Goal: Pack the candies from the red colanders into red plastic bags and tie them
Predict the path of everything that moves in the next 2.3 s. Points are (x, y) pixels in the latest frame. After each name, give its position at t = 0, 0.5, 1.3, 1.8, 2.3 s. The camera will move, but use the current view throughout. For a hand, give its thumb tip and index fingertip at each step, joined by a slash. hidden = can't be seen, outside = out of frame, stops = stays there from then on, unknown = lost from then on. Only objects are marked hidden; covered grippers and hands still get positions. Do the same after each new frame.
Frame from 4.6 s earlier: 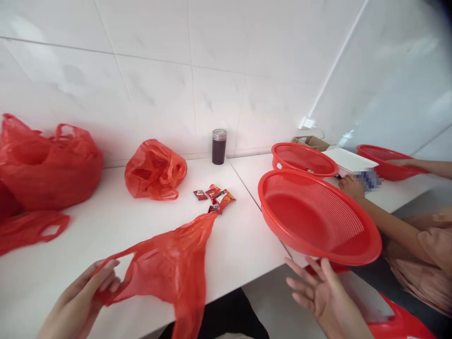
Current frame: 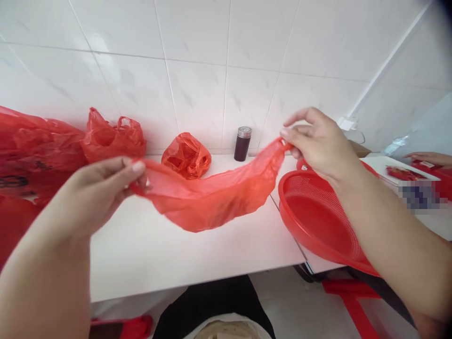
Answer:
red plastic bag: (212, 198) (221, 207) (204, 223) (218, 212) (210, 219)
left hand: (147, 168)/(146, 180) (172, 156)/(174, 167) (209, 169)/(204, 186) (199, 186)/(212, 180) (174, 215)/(179, 223)
right hand: (277, 142)/(277, 137) (250, 138)/(256, 133) (216, 185)/(215, 182) (215, 182)/(208, 186) (244, 188)/(245, 197)

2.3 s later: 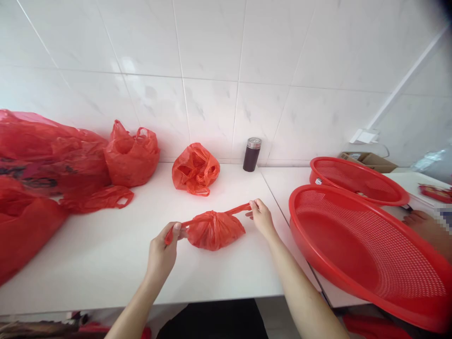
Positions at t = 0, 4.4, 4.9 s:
red plastic bag: (215, 230) (121, 197) (121, 197)
red plastic bag: (97, 200) hidden (198, 182)

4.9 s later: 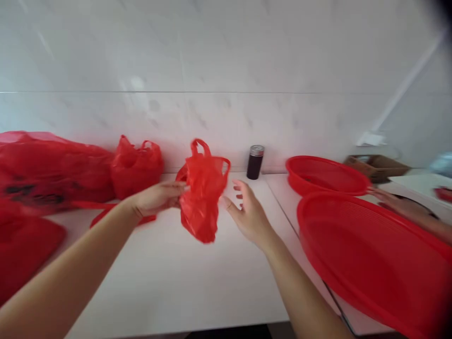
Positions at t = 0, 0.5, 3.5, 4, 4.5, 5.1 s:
red plastic bag: (203, 196) (235, 220) (259, 291) (230, 272) (237, 277) (240, 277)
handful of wrapped candies: hidden hidden (269, 197) (260, 222) (247, 262) (245, 262)
pair of wrapped candies: hidden hidden (290, 242) (290, 242) (274, 239) (271, 218)
left hand: (193, 186)/(201, 194) (196, 219)/(192, 209) (202, 254)/(204, 234) (204, 254)/(200, 231) (198, 254)/(196, 232) (201, 250)/(201, 229)
right hand: (225, 197)/(232, 182) (272, 217)/(271, 217) (265, 204)/(262, 199) (249, 274)/(233, 251) (283, 249)/(267, 228) (268, 210)/(262, 205)

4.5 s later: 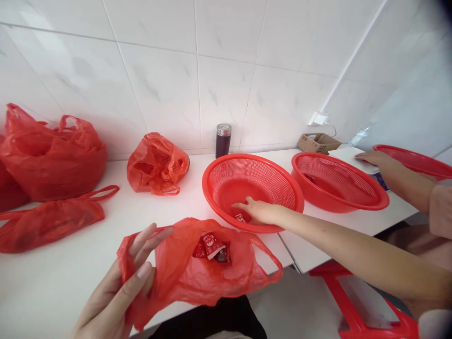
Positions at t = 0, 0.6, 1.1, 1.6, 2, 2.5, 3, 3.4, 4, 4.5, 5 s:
red plastic bag: (201, 266) (204, 266) (197, 266) (185, 267) (211, 306) (162, 267) (185, 247) (184, 252) (178, 277) (180, 274) (182, 268)
pair of wrapped candies: (241, 217) (235, 199) hidden hidden hidden hidden hidden hidden hidden hidden hidden
right hand: (249, 224)/(235, 208) (233, 191)/(226, 187) (241, 303)/(225, 271) (274, 168)/(252, 175) (211, 174)/(194, 172) (194, 200)/(196, 195) (183, 200)/(170, 192) (204, 192)/(205, 197) (219, 244)/(223, 247) (203, 268)/(210, 276) (212, 251)/(212, 256)

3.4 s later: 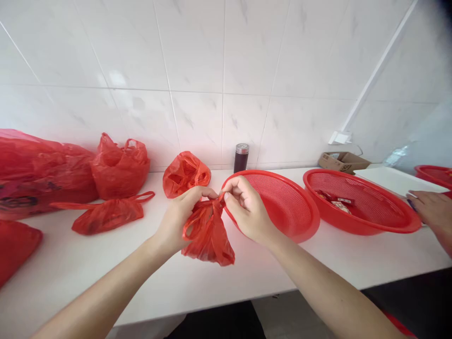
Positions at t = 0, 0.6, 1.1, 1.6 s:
red plastic bag: (208, 235) (199, 266) stops
left hand: (204, 215)/(215, 202) (159, 243)/(161, 259) (181, 228)/(182, 240) (176, 236)/(174, 245)
right hand: (225, 194)/(226, 197) (234, 242)/(237, 246) (218, 268)/(224, 276) (227, 255)/(226, 260)

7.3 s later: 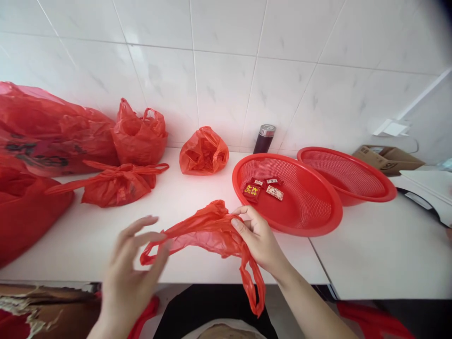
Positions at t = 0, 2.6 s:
red plastic bag: (210, 235) (237, 258)
handful of wrapped candies: (253, 189) (236, 230)
right hand: (234, 219)/(233, 219) (233, 249)/(226, 225)

